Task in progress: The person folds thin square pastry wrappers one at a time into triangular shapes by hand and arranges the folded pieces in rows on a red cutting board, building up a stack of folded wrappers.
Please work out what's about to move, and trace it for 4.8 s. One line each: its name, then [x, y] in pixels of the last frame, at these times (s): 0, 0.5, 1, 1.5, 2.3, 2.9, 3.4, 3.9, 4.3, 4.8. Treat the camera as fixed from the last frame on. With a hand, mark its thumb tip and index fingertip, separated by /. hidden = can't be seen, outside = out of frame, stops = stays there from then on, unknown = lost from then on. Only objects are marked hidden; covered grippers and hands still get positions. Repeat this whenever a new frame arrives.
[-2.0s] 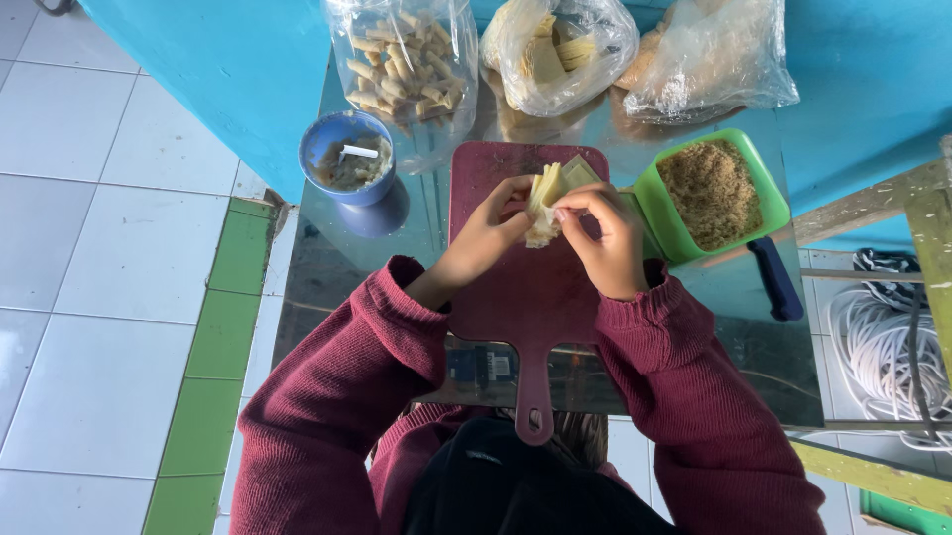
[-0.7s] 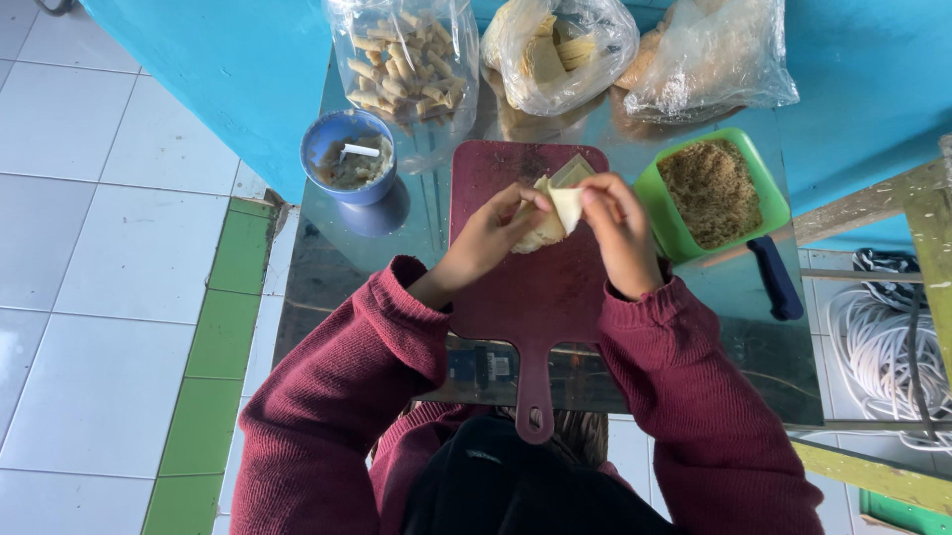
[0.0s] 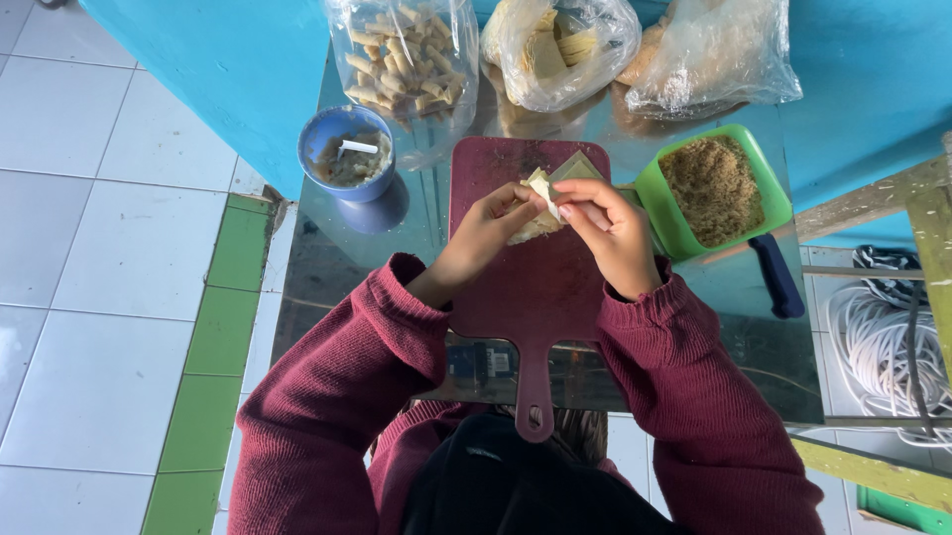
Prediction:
stack of pale yellow pastry wrappers: [533, 213] [532, 200] [533, 199] [532, 209] [531, 204] [520, 196] [513, 188] [517, 194] stops
thin pale pastry wrapper: [544, 196] [542, 194] [545, 200] [543, 199] [543, 195] [618, 176] [574, 183] stops
left hand: [536, 205]/[543, 202] [549, 218]/[538, 208] [536, 216]/[529, 207] [550, 218]/[536, 210] [540, 214]/[527, 207] [506, 193]/[502, 199] [499, 182]/[495, 187] [505, 189]/[496, 196] stops
right hand: [566, 210]/[560, 190] [559, 209]/[566, 192] [558, 206]/[568, 190] [563, 204]/[571, 192] [544, 217]/[560, 191] [644, 166]/[625, 159] [578, 201]/[589, 188] [570, 209]/[585, 199] stops

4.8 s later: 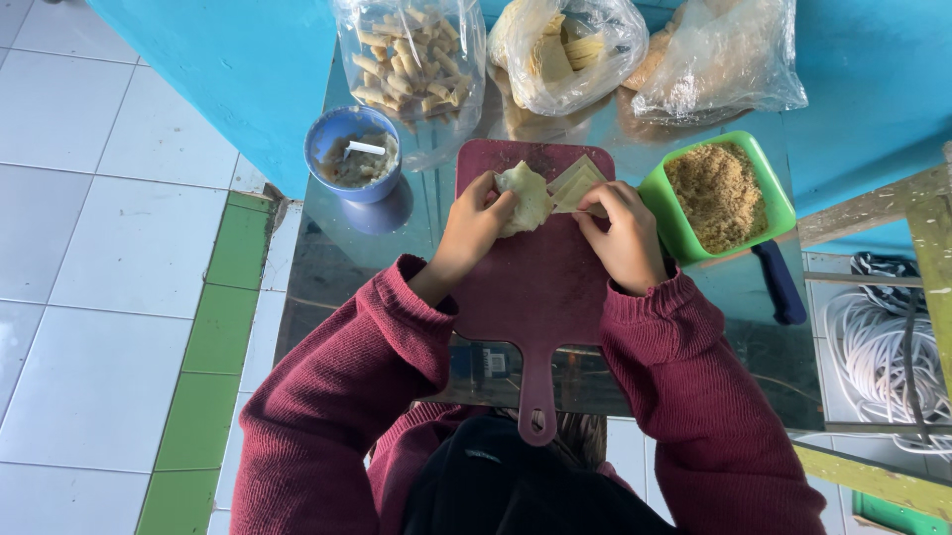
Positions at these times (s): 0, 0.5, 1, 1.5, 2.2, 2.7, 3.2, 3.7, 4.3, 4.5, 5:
stack of pale yellow pastry wrappers: [522, 198] [536, 200] [538, 213] [528, 205] [529, 206] [526, 200] [554, 202] [552, 210] [524, 208] stops
thin pale pastry wrapper: hidden hidden hidden hidden hidden hidden hidden [578, 207] [622, 192] [578, 210] [579, 214]
left hand: [510, 195]/[500, 201] [526, 200]/[523, 197] [528, 216]/[530, 205] [517, 208]/[520, 195] [517, 209]/[520, 198] [511, 204]/[511, 185] [532, 209]/[531, 169] [538, 214]/[538, 173] [505, 194]/[515, 174] stops
right hand: [579, 216]/[589, 205] [554, 232]/[569, 208] [595, 201]/[589, 197] [599, 215]/[596, 213] [604, 221]/[601, 217] [599, 221]/[593, 219] [569, 224]/[572, 210] [599, 209]/[600, 205] [627, 194]/[632, 185] [591, 225]/[590, 222] [599, 235]/[595, 228]

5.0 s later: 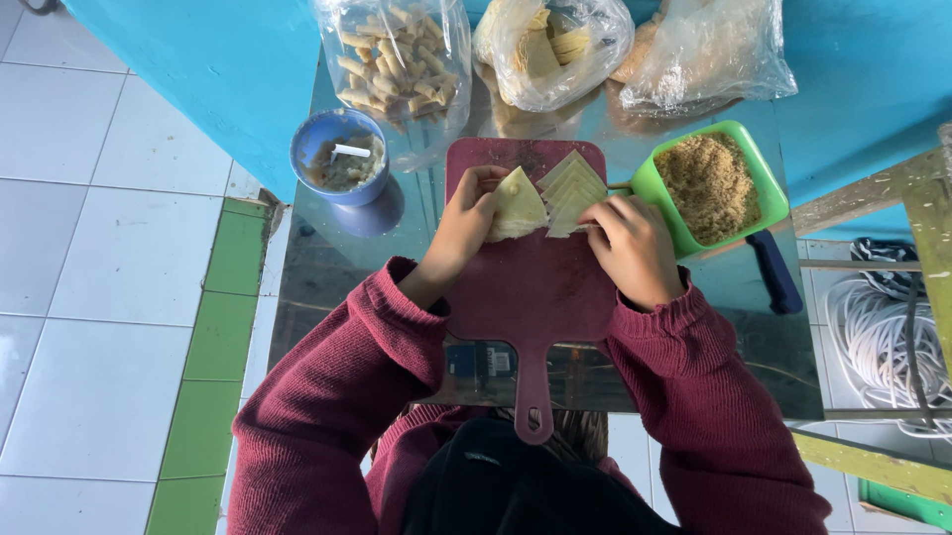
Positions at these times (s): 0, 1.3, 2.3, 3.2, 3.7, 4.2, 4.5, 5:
stack of pale yellow pastry wrappers: [516, 205] [556, 211] [521, 206] stops
thin pale pastry wrapper: hidden hidden [613, 198] [573, 227] stops
left hand: [499, 189]/[505, 174] [539, 226]/[549, 179] [502, 200]/[510, 174] stops
right hand: [593, 230]/[589, 224] [564, 223]/[565, 214] [615, 195]/[619, 191] [592, 218]/[598, 216] [589, 226]/[601, 221] [588, 225]/[599, 212] [588, 225]/[598, 218] [595, 220]/[600, 212]

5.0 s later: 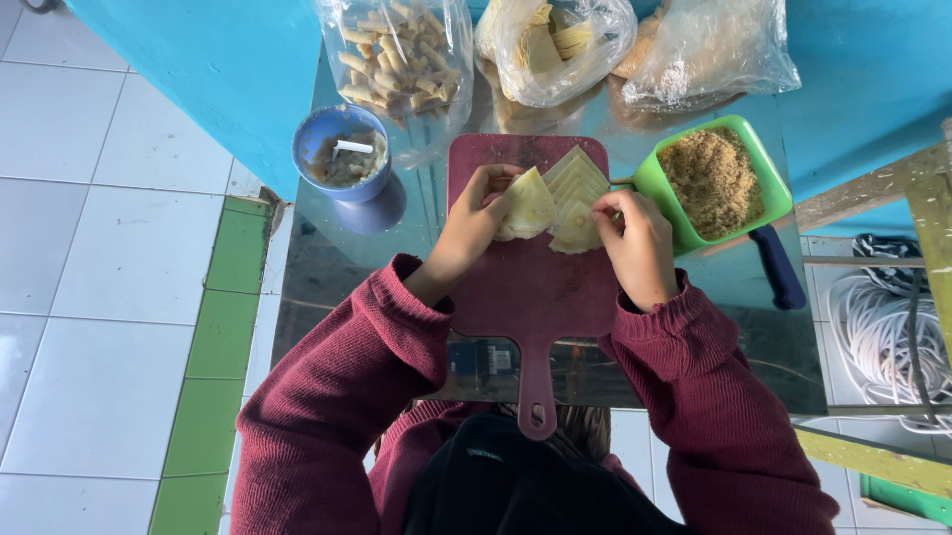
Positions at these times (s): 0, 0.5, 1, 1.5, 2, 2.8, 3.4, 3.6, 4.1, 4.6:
stack of pale yellow pastry wrappers: [527, 205] [527, 206] [527, 206] [527, 208] [550, 219] [560, 214] [550, 224] [538, 225] [519, 257] [521, 275]
thin pale pastry wrapper: hidden hidden hidden hidden hidden hidden [583, 215] [572, 221] [567, 199] [568, 236]
left hand: [509, 197]/[517, 171] [508, 198]/[519, 171] [509, 198]/[519, 172] [509, 198]/[519, 173] [537, 217]/[549, 185] [547, 226]/[557, 183] [544, 226]/[552, 180] [540, 223]/[538, 187] [526, 217]/[565, 214] [538, 244]/[551, 252]
right hand: [597, 217]/[602, 209] [590, 221]/[591, 210] [596, 213]/[605, 202] [592, 217]/[603, 195] [577, 216]/[586, 196] [566, 238]/[576, 214] [603, 206]/[605, 204] [593, 216]/[594, 214] [589, 224]/[592, 218] [582, 232]/[579, 232]

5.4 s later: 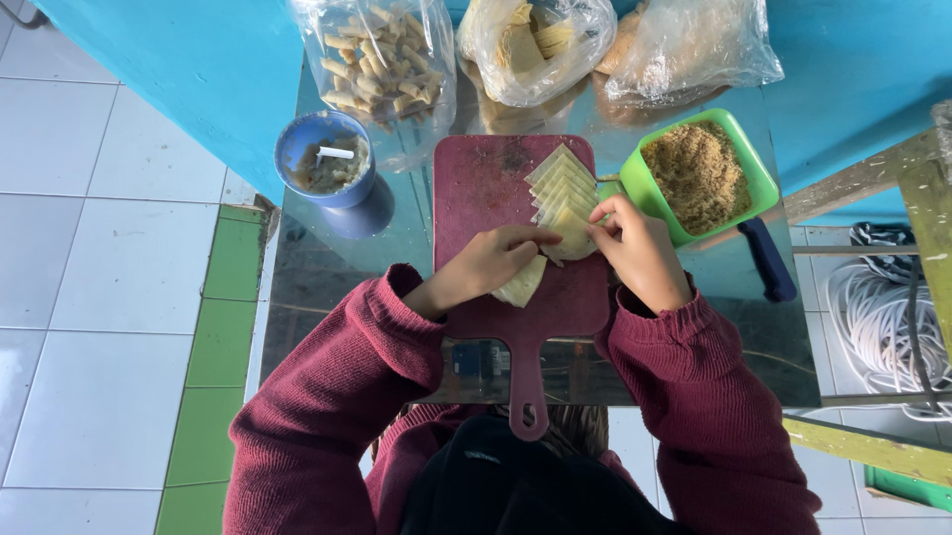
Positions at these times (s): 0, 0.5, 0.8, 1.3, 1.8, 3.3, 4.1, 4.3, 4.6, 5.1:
stack of pale yellow pastry wrappers: [519, 281] [522, 282] [522, 284] [523, 285] [523, 282] [542, 234] [548, 218] [550, 218] stops
left hand: [531, 246]/[555, 235] [534, 248]/[557, 236] [534, 252]/[560, 239] [535, 254]/[560, 239] [538, 248]/[556, 243] [531, 218]/[541, 189] [539, 223]/[542, 182] [539, 222]/[544, 183] [540, 224]/[540, 183] [554, 238]/[549, 185]
right hand: [591, 231]/[601, 219] [595, 231]/[601, 221] [594, 231]/[603, 222] [596, 229]/[609, 214] [599, 236]/[576, 213] [580, 228]/[573, 215] [560, 242]/[568, 227] [570, 235]/[569, 224] [575, 229]/[572, 220] [566, 235]/[570, 227]

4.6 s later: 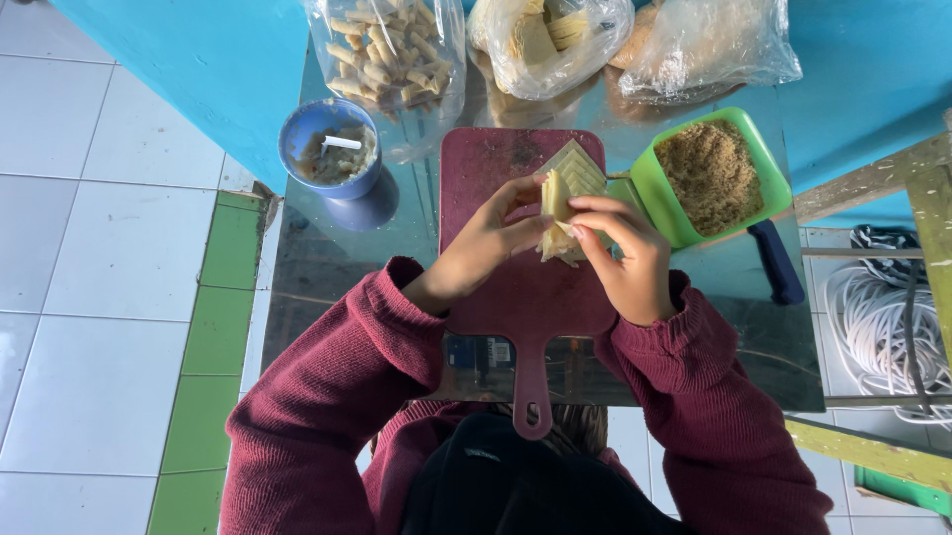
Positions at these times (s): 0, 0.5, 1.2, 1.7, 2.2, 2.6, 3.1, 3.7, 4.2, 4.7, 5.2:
stack of pale yellow pastry wrappers: [556, 214] [562, 212] [560, 220] [558, 225] [534, 233] [526, 267] [533, 270] [531, 278] [529, 283] [518, 277] [495, 266]
thin pale pastry wrapper: hidden hidden hidden [569, 229] [593, 216] [604, 213] [579, 229] [573, 234] stops
left hand: [545, 220]/[546, 178] [559, 234]/[555, 180] [552, 236]/[556, 188] [550, 234]/[554, 191] [507, 214]/[536, 201] [541, 216]/[580, 220] [558, 235]/[576, 214] [552, 248]/[551, 214] [552, 256]/[561, 224] [549, 243]/[548, 223] [525, 234]/[521, 224]
right hand: [581, 227]/[578, 217] [572, 232]/[576, 224] [574, 231]/[579, 225] [584, 228]/[586, 221] [647, 194]/[638, 186] [619, 214]/[621, 208] [604, 224]/[600, 216] [592, 238]/[607, 213] [592, 241]/[604, 219] [601, 235]/[614, 212] [609, 231]/[602, 220]

